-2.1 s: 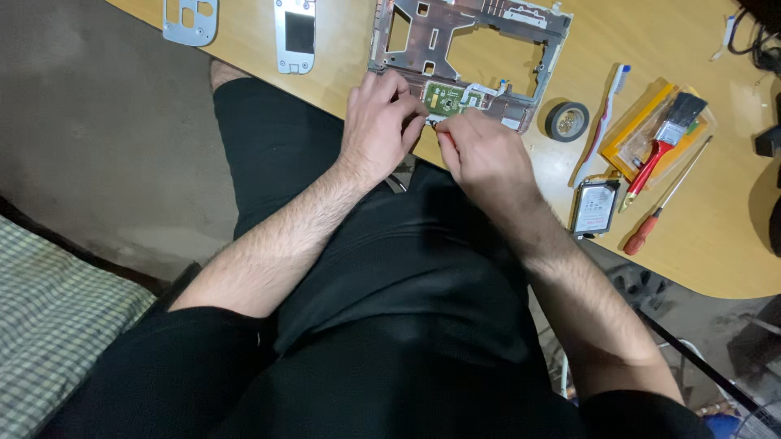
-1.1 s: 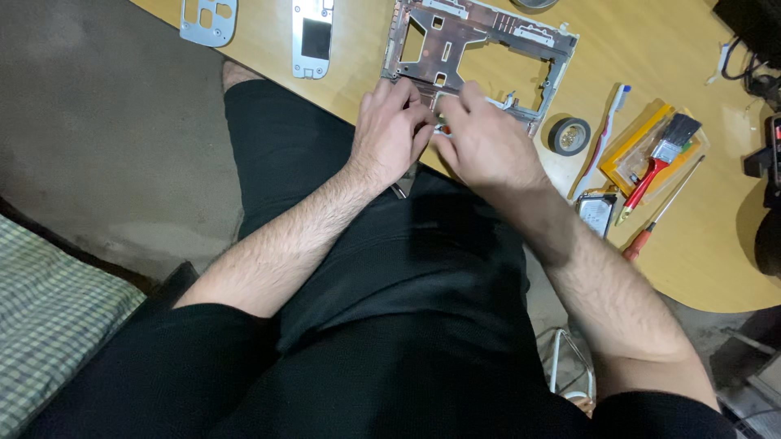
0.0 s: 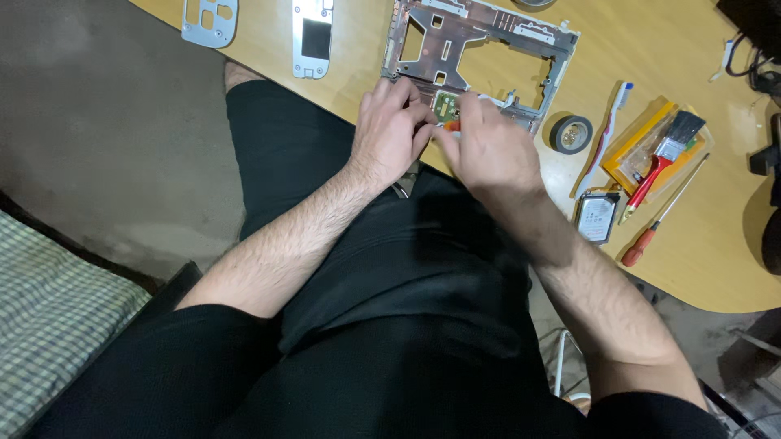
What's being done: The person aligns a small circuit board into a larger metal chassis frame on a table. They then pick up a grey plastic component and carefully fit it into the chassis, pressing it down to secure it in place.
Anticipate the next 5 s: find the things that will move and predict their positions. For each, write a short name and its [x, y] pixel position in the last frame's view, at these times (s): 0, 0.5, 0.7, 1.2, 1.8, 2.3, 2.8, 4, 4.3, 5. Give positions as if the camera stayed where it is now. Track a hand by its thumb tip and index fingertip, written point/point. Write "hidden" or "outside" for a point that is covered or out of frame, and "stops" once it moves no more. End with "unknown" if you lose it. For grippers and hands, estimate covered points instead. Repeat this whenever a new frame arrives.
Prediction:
small orange-handled screwdriver: [453, 126] [508, 148] [530, 159] [579, 219] [561, 220] [516, 197] [491, 199] [534, 171] [545, 184] [601, 176]
grey plate with two black pads: [312, 23] [312, 23] [312, 23] [312, 23] [312, 23] outside outside [483, 131] [463, 144] [496, 134]
left hand: [435, 125]/[431, 120] [449, 144]/[454, 131] [487, 145]/[483, 145] [562, 155]/[559, 153] [564, 179]/[559, 172] [359, 65]/[323, 48] [316, 82]/[294, 15] [435, 190]/[439, 181] [412, 157]/[424, 146] [430, 118]/[475, 102]
right hand: [430, 129]/[466, 114] [504, 139]/[508, 132] [528, 151]/[532, 143] [575, 211]/[576, 215] [558, 212]/[560, 220] [505, 198]/[499, 184] [476, 198]/[473, 189] [522, 162]/[510, 131] [580, 164]/[533, 156] [568, 161]/[575, 141]

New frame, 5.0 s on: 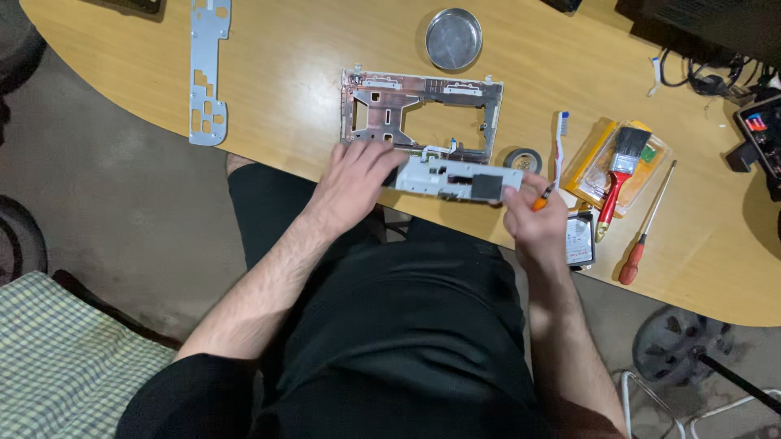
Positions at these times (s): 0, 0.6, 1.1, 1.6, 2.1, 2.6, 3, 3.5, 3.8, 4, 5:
small orange-handled screwdriver: [541, 201] [550, 186] [544, 120] [541, 81] stops
grey plate with two black pads: [442, 178] [459, 157] [429, 162] [435, 184] [437, 147] [439, 139] [442, 141] [448, 145] [450, 147] [448, 148] [442, 154]
left hand: [373, 174]/[403, 155] [433, 181]/[433, 126] [404, 190]/[405, 149] [423, 208]/[420, 171] [425, 171]/[425, 129] [425, 163]/[428, 123] [440, 151]/[442, 123] [432, 145]/[466, 125] [435, 142]/[466, 129] [439, 146]/[468, 134] [442, 163]/[462, 129]
right hand: [507, 191]/[512, 173] [522, 175]/[532, 159] [537, 120]/[538, 107] [453, 210]/[452, 176] [471, 176]/[471, 138] [475, 166]/[470, 135] [472, 166]/[471, 132] [475, 168]/[473, 134] [477, 170]/[476, 135] [477, 172]/[475, 135] [474, 176]/[472, 139]

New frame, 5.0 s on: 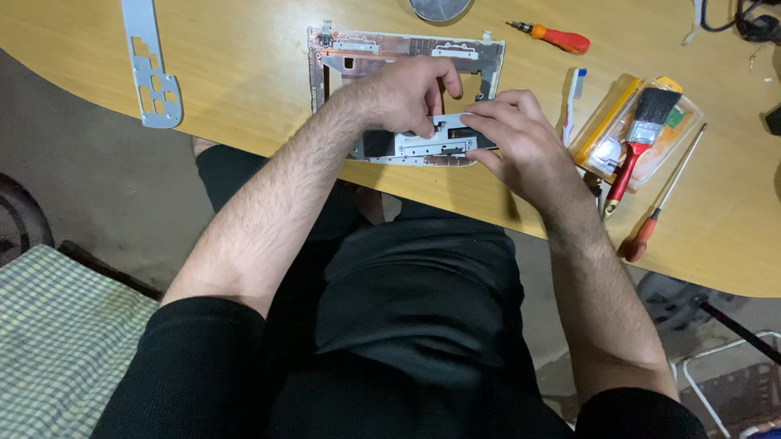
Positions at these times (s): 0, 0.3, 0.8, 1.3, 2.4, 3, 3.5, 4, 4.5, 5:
left hand: [431, 143]/[454, 101] [428, 141]/[453, 103] [432, 135]/[461, 100] [429, 134]/[460, 107] [443, 129]/[452, 118] [431, 144]/[451, 113] [442, 141]/[449, 117] [434, 143]/[448, 111] [429, 147]/[449, 116] [435, 120]/[453, 107]

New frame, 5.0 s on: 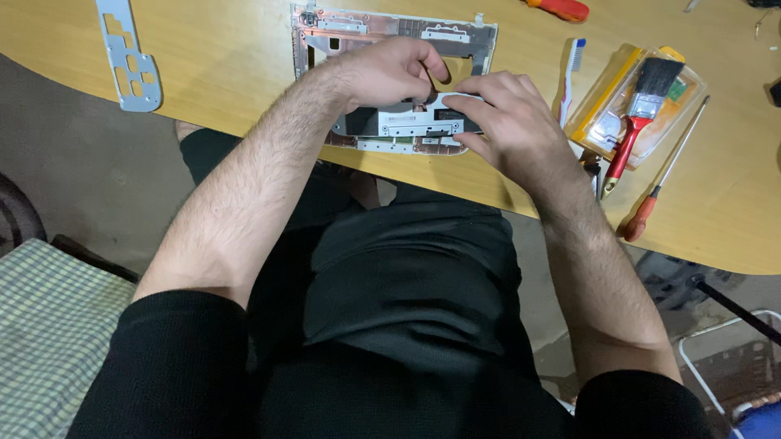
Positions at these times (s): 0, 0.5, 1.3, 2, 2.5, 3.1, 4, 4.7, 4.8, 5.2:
grey plate with two black pads: [414, 117] [414, 117] [408, 121] [409, 126] [399, 130] [378, 129] [390, 132] stops
left hand: [427, 96]/[446, 82] [433, 107]/[436, 91] [430, 69]/[428, 87] [430, 104]/[423, 106] [424, 107]/[421, 109] [319, 112]/[300, 98] [372, 148]/[372, 101] [375, 146]/[384, 107] [376, 143]/[383, 108] [379, 144]/[382, 96]
right hand: [459, 140]/[450, 99] [458, 141]/[448, 99] [452, 145]/[444, 103] [443, 149]/[441, 107] [426, 152]/[430, 121] [414, 153]/[419, 134] [415, 152]/[427, 129] [421, 137]/[422, 122] [418, 135]/[422, 121] [417, 129]/[417, 119]

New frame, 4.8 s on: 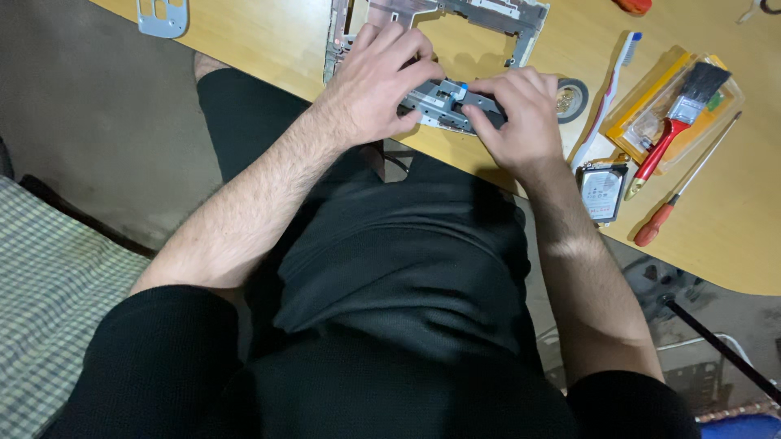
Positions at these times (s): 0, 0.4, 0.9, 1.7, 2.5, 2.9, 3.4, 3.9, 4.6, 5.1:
right hand: [465, 105]/[471, 91] [465, 98]/[467, 88] [461, 102]/[462, 101] [462, 99]/[452, 52] [460, 105]/[458, 102] [462, 86]/[453, 92] [462, 79]/[448, 68] [447, 90]/[436, 74] [450, 80]/[432, 66] [453, 83]/[435, 78]

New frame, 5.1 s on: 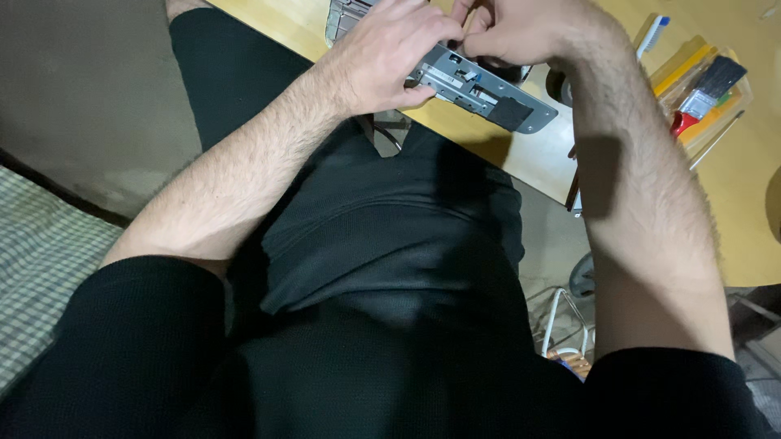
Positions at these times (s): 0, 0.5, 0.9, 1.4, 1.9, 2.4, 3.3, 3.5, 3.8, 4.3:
grey plate with two black pads: [454, 79] [453, 79] [453, 77] [454, 77] [454, 76] [453, 75] [441, 65] [437, 61] stops
left hand: [435, 88]/[457, 38] [437, 80]/[455, 41] [438, 78]/[459, 38] [437, 73]/[456, 39] [439, 73]/[456, 39] [432, 81]/[453, 38] [425, 76]/[439, 29] [422, 68]/[434, 27] [418, 79]/[434, 31] [380, 48]/outside
right hand: [472, 50]/[451, 43] [472, 52]/[463, 45] [468, 33]/[464, 29] [466, 47]/[463, 42] [471, 47]/[463, 58] [484, 93]/[468, 60] [487, 54]/[482, 56] [502, 50]/[487, 51] [502, 42]/[486, 44] [506, 111]/[523, 59]

